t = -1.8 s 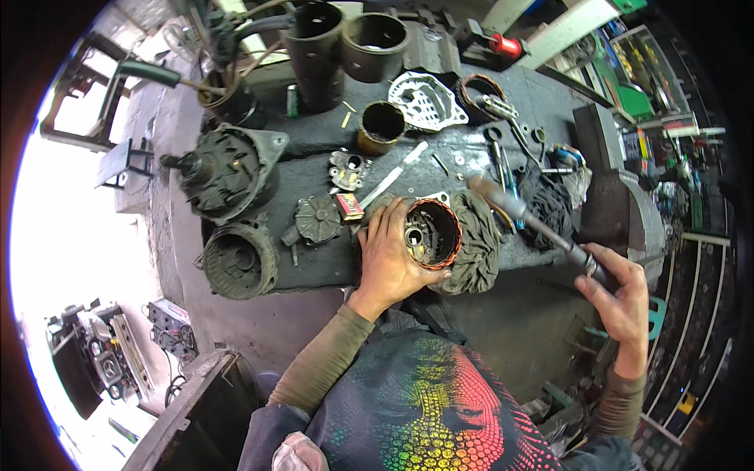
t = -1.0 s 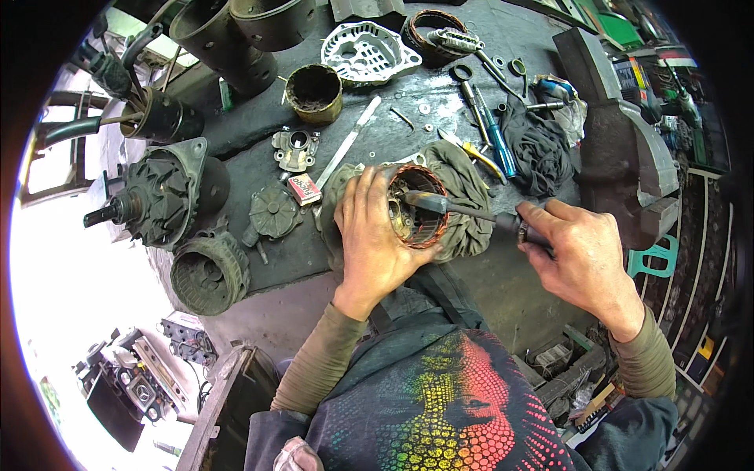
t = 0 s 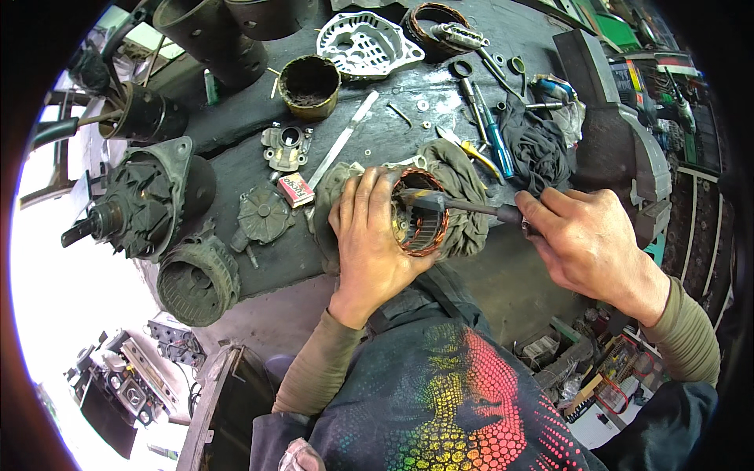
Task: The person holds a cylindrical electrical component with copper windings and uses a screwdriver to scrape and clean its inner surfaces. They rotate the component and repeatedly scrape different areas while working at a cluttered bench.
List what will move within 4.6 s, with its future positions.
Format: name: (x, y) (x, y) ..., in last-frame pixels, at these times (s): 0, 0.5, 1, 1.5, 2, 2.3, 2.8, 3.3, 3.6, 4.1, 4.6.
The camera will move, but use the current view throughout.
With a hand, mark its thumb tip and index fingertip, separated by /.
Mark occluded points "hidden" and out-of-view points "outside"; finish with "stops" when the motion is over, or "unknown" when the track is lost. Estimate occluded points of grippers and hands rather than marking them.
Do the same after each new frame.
alternator housing with copper stator windings: (413, 211) (414, 212) (414, 213) (413, 214) (408, 214) (407, 214) (404, 211) (394, 219) (394, 210) (404, 219) (366, 220)
large soldering iron with black handle: (495, 212) (491, 207) (487, 208) (484, 206) (479, 209) (479, 210) (521, 220) (541, 253) (538, 249) (545, 224) (396, 42)
right hand: (543, 239)/(526, 199) (543, 235)/(523, 194) (543, 237)/(520, 192) (538, 237)/(516, 194) (532, 240)/(513, 197) (532, 241)/(517, 202) (568, 257)/(560, 214) (573, 299)/(579, 255) (567, 298)/(568, 265) (567, 273)/(567, 254) (384, 106)/(369, 110)

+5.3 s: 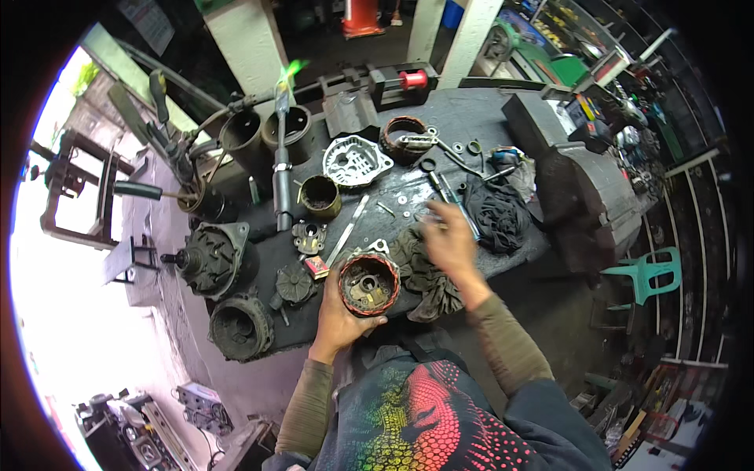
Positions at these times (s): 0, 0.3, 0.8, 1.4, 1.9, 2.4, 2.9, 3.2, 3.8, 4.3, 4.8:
alternator housing with copper stator windings: (369, 283) (390, 276) (398, 278) (401, 278) (403, 279) (405, 281) (404, 282) (402, 282) (388, 292) (375, 289) (375, 289)
blue-handled screwdriver: (469, 224) (459, 210) (497, 258) (435, 288) (435, 290) (432, 288) (436, 293) (437, 300) (419, 302) (402, 304) (394, 293)
left hand: (386, 321)/(347, 261) (398, 311)/(366, 253) (413, 305)/(377, 255) (414, 304)/(381, 256) (414, 304)/(384, 255) (411, 307)/(386, 257) (409, 277)/(393, 243) (404, 279)/(394, 249) (385, 288)/(375, 249) (365, 299)/(377, 258) (369, 291)/(377, 253)
right hand: (403, 216)/(408, 195) (459, 228)/(473, 215) (499, 270)/(499, 250) (449, 297)/(450, 285) (448, 298)/(451, 289) (454, 302)/(439, 284) (467, 314)/(451, 286) (467, 321)/(456, 293) (430, 325)/(415, 311) (428, 370)/(431, 350) (395, 346)/(392, 341)

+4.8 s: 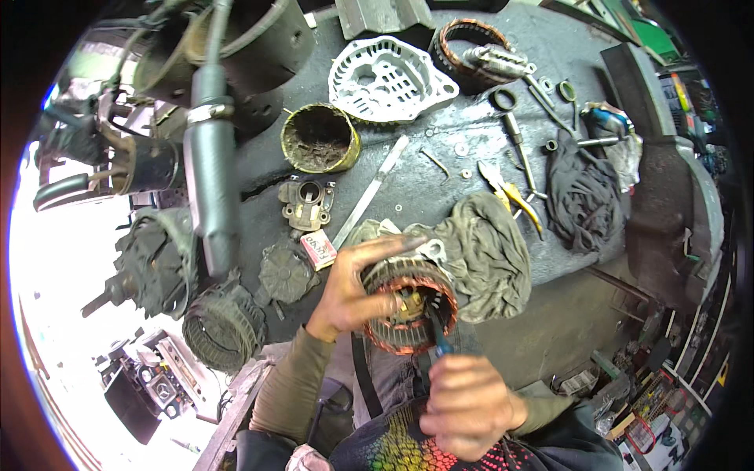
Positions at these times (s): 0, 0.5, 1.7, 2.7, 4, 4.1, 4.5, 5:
blue-handled screwdriver: (441, 341) (443, 343) (436, 364) (409, 357) (416, 357) (417, 360) (391, 348) (418, 364)
left hand: (398, 312)/(414, 238) (396, 320)/(415, 248) (399, 297)/(418, 228) (395, 299)/(415, 228) (403, 307)/(414, 240) stops
right hand: (432, 437)/(427, 426) (443, 450)/(471, 426) (451, 437)/(440, 429) (440, 441)/(448, 422) (434, 452)/(445, 436) (427, 459)/(446, 441) (402, 451)/(401, 438) (408, 456)/(434, 440)

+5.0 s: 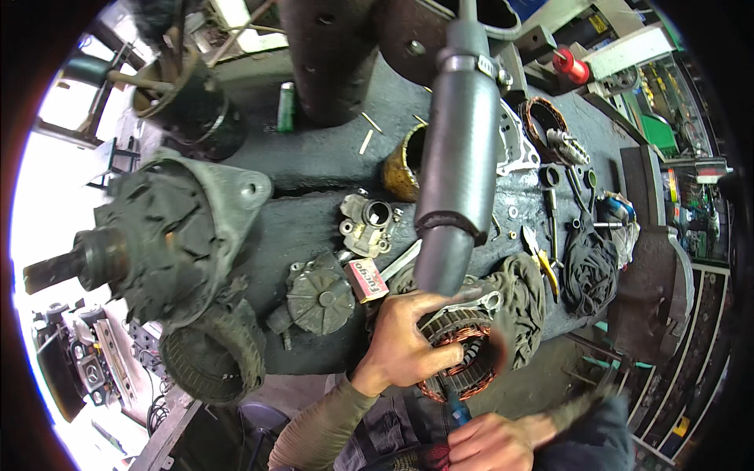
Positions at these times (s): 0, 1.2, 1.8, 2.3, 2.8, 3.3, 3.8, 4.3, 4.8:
alternator housing with copper stator windings: (457, 351) (457, 338) (434, 321) (431, 316) (444, 297) (446, 301) (443, 297) (444, 301) (444, 308)
blue-handled screwdriver: (457, 409) (482, 432) (531, 242) (553, 263) stops
left hand: (450, 354)/(464, 294) (453, 327)/(463, 276) (401, 336)/(372, 306) (400, 317)/(378, 280) (416, 280)/(390, 264) (403, 277)/(394, 271) (406, 284)/(392, 271) (411, 286)/(395, 269) (411, 293)/(397, 269)
right hand: outside outside (528, 254)/(530, 225) (501, 247)/(502, 222) (471, 162)/(452, 145) (491, 223)/(471, 192) (453, 325)/(449, 315) (453, 322)/(451, 315) (456, 330)/(450, 319)

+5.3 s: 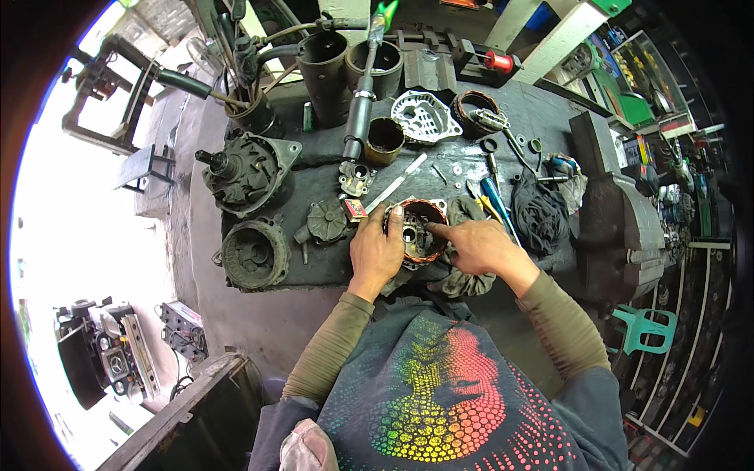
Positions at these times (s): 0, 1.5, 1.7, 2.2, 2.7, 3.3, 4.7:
alternator housing with copper stator windings: (418, 232) (402, 243) stops
left hand: (398, 211)/(381, 207) (274, 28)/(276, 23) (278, 37)/(276, 33) (272, 36)/(271, 35) (274, 31)/(267, 19) (417, 279)/(392, 204) (383, 246)/(387, 221)
right hand: (458, 253)/(430, 227) (460, 250)/(465, 242) (457, 253)/(465, 243) (457, 254)/(464, 244) (457, 256)/(465, 242) (423, 267)/(430, 225) (414, 242)/(420, 204)

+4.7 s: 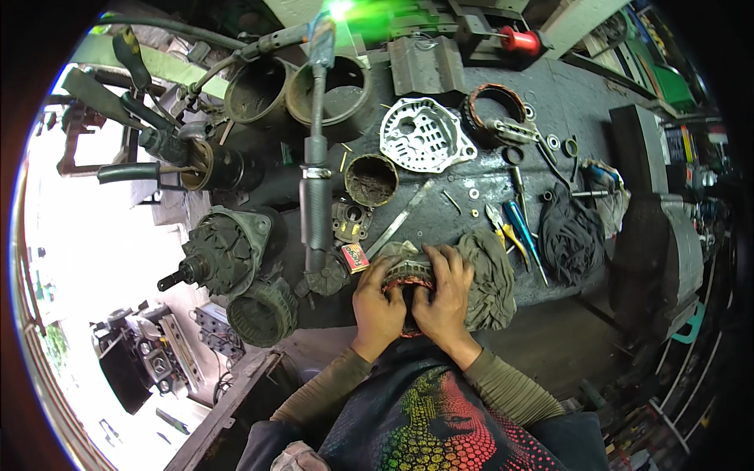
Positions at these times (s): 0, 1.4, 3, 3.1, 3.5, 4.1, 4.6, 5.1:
alternator housing with copper stator windings: (409, 288) (408, 313) (406, 300) (404, 300) (407, 293) stops
blue-handled screwdriver: (523, 235) (518, 223) (485, 316) (489, 319) (494, 318) (491, 316) (506, 329) (512, 330)
left hand: (391, 288)/(393, 259) (381, 306)/(396, 275) (411, 324)/(403, 275) (412, 321)/(403, 272) (415, 316)/(402, 263) (414, 313)/(406, 262) stops
right hand: (424, 284)/(429, 243) (520, 241)/(524, 218) (520, 333)/(514, 326) (513, 325)/(508, 317) (492, 303)/(483, 296) (498, 303)/(488, 297) (506, 310)/(498, 303) (514, 309)/(503, 304)

